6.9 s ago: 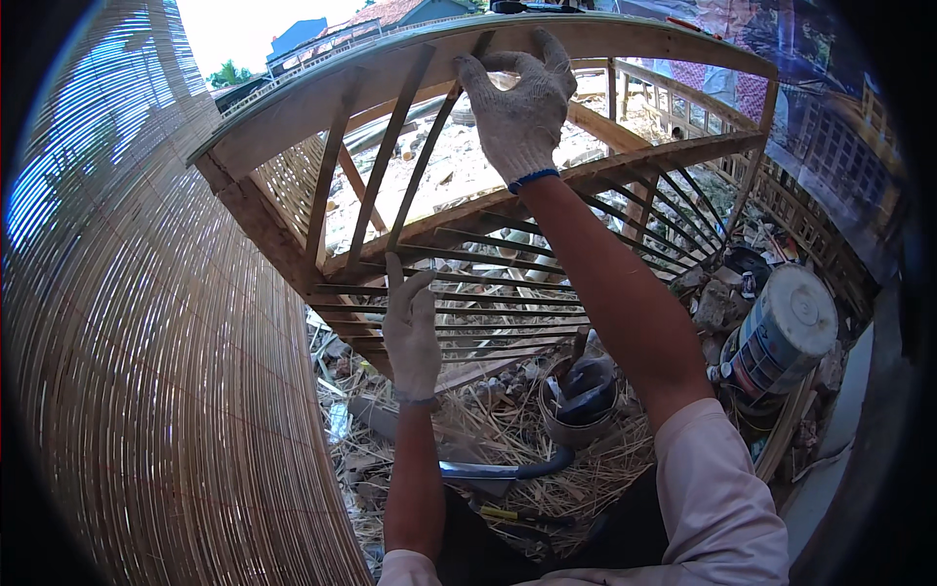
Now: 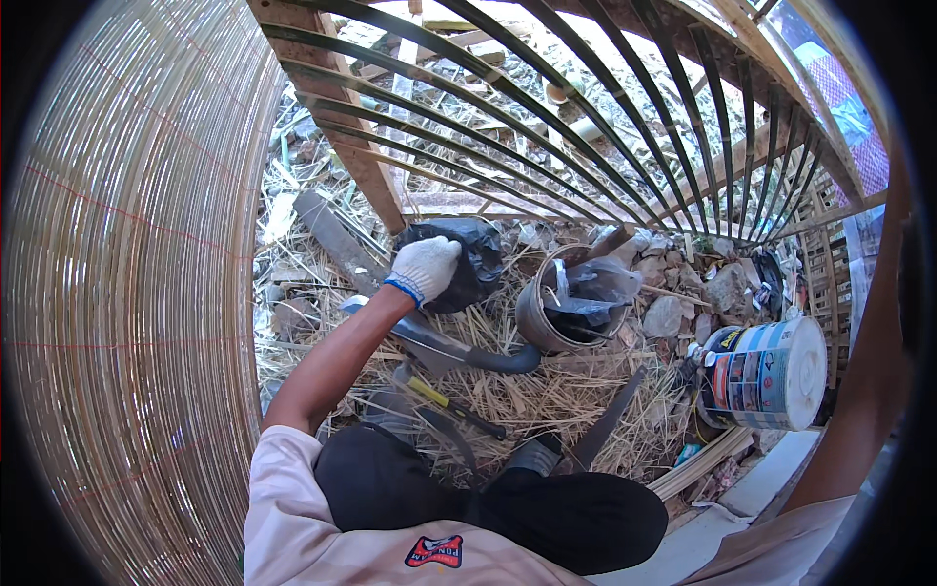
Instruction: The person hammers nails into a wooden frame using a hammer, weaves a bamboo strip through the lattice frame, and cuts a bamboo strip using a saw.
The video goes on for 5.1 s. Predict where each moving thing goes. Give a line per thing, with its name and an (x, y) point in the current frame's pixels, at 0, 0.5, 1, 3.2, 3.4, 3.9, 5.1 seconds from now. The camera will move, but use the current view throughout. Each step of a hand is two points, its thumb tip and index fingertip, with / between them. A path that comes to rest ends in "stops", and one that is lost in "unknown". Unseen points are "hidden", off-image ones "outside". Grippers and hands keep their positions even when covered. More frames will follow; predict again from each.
left hand: (454, 255)/(450, 255) (432, 268)/(428, 260) (376, 255)/(369, 253) unknown

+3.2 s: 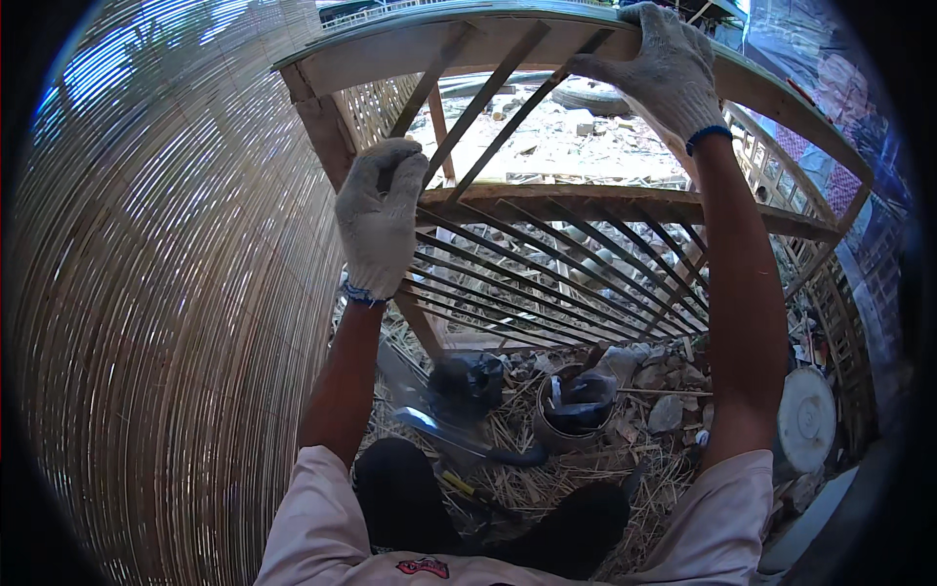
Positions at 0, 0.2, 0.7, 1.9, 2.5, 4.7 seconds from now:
left hand: (420, 161)/(414, 149) (430, 195)/(424, 189) (456, 228)/(458, 225) (446, 227)/(456, 226) (440, 227)/(451, 224) unknown
right hand: (576, 68)/(640, 14) (582, 68)/(640, 19) (586, 64)/(631, 13) (583, 76)/(632, 30) (575, 76)/(618, 28) (654, 525)/(655, 524)

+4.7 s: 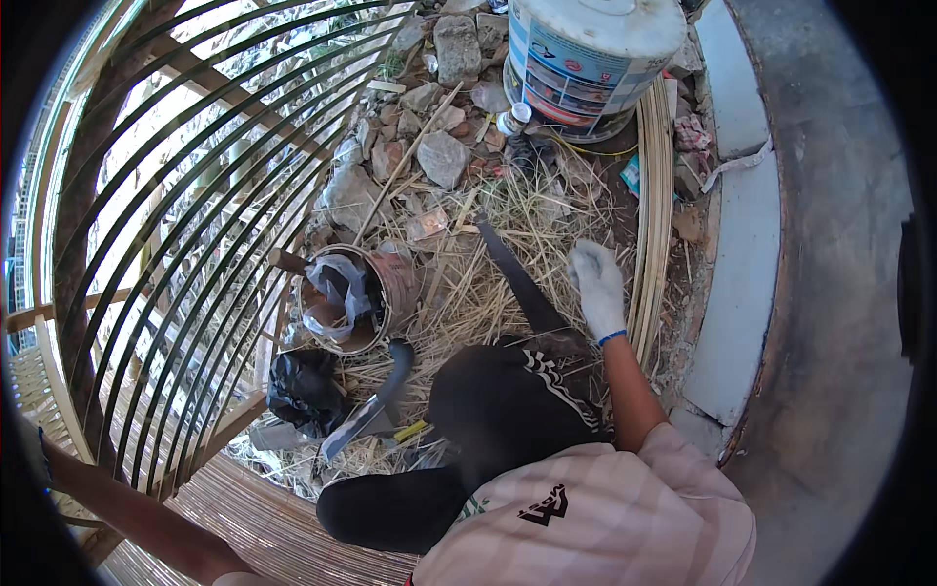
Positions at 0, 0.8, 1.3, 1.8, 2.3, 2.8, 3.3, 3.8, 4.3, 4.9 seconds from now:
claw hammer with yellow and black handle: (411, 431) (411, 431) (416, 422) (432, 394) (111, 277) hidden hidden hidden hidden hidden
right hand: (575, 254)/(575, 246) (407, 358)/(415, 358) (452, 402)/(443, 395) (472, 385)/(471, 371) (185, 331)/(180, 313) unknown

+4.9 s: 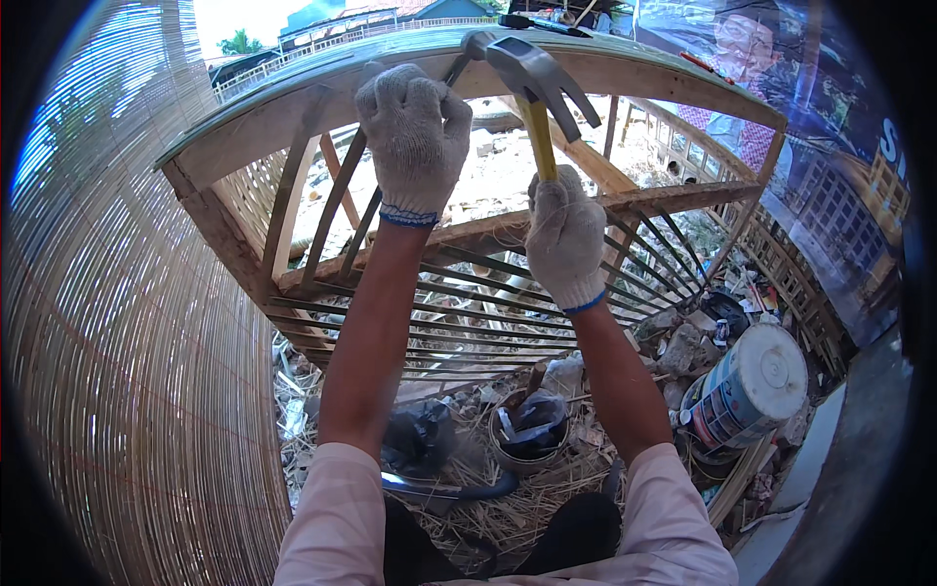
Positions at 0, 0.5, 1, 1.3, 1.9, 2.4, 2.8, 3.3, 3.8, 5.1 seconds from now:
claw hammer with yellow and black handle: (540, 144) (524, 141) (528, 124) (554, 109) (489, 31) (580, 145) (535, 150) (536, 160) (500, 160) (528, 171)
short bamboo strip: (373, 202) (372, 203) (373, 197) (368, 205) (362, 205) (334, 214) (359, 82) (346, 81) (330, 221) (372, 203)
left hand: (450, 97)/(443, 99) (449, 92)/(443, 97) (448, 83)/(444, 79) (443, 83)/(441, 78) (435, 87)/(436, 76) (438, 84)/(440, 76) (420, 85)/(422, 78) (416, 85)/(420, 73) (429, 88)/(433, 73) (448, 82)/(449, 74)
right hand: (531, 185)/(531, 190) (525, 187)/(525, 183) (541, 164)/(541, 180) (523, 147)/(514, 160) (464, 84)/(468, 79) (538, 183)/(533, 183) (516, 202)/(509, 201) (542, 207)/(521, 218) (519, 191)/(521, 207) (515, 204)/(513, 204)

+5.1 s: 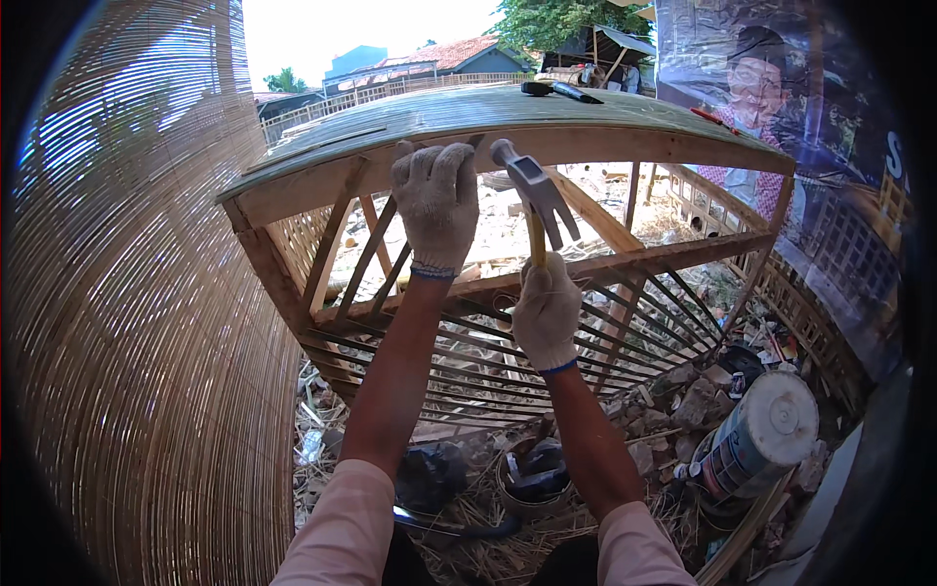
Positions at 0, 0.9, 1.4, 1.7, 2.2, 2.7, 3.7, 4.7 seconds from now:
claw hammer with yellow and black handle: (536, 234) (551, 234) (611, 313) (611, 446) (626, 493) (690, 504) (603, 498) (601, 501)
short bamboo strip: (404, 255) (408, 251) (410, 257) (434, 227) stops
left hand: (466, 156)/(467, 150) (443, 170)/(446, 137) (458, 168)/(454, 137) (484, 323)/(489, 303) (411, 483)/(408, 482) (439, 481)/(436, 474) (447, 471)/(454, 459) (416, 470)/(416, 468)
right hand: (523, 264)/(522, 263) (527, 255)/(526, 262) (599, 352)/(570, 376) (604, 476)/(585, 489) (653, 508)/(611, 514) (701, 530)/(663, 534) (604, 526)/(582, 529) (597, 533)/(573, 541)

